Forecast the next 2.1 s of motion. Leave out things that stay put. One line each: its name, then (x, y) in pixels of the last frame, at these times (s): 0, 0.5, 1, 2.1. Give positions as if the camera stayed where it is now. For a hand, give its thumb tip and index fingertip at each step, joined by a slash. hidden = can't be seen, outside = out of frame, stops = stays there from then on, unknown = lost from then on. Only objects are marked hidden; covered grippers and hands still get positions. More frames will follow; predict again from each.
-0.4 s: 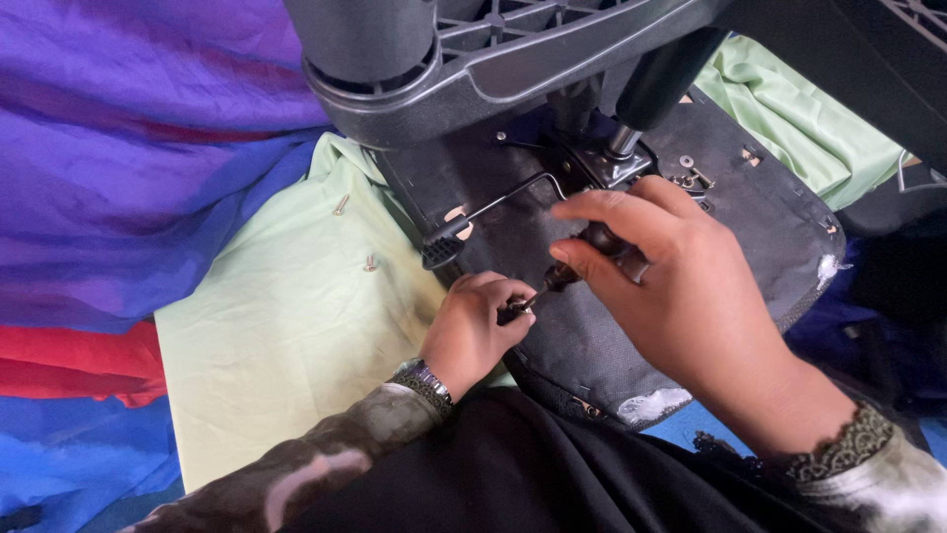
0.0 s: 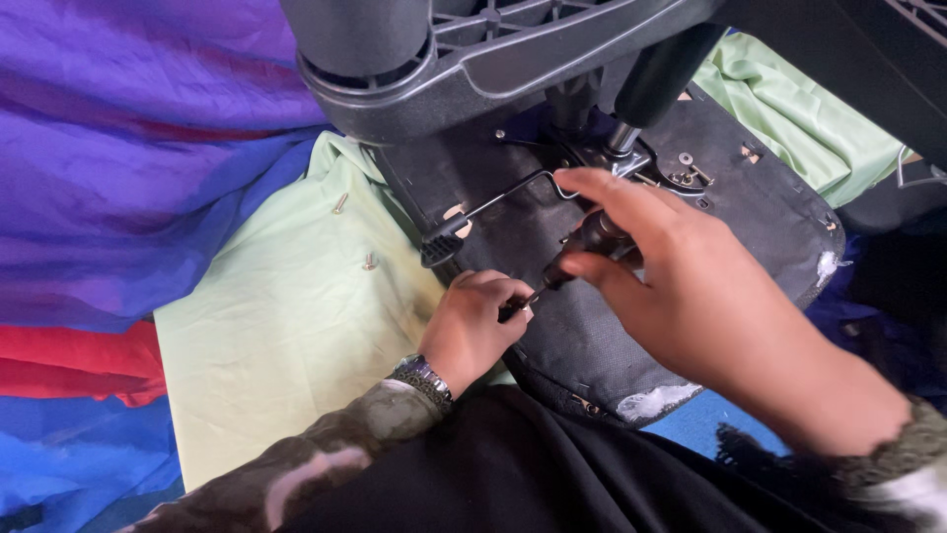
right hand: (573, 266)/(560, 178) (568, 268)/(547, 181) (564, 270)/(543, 194) (550, 272)/(545, 210)

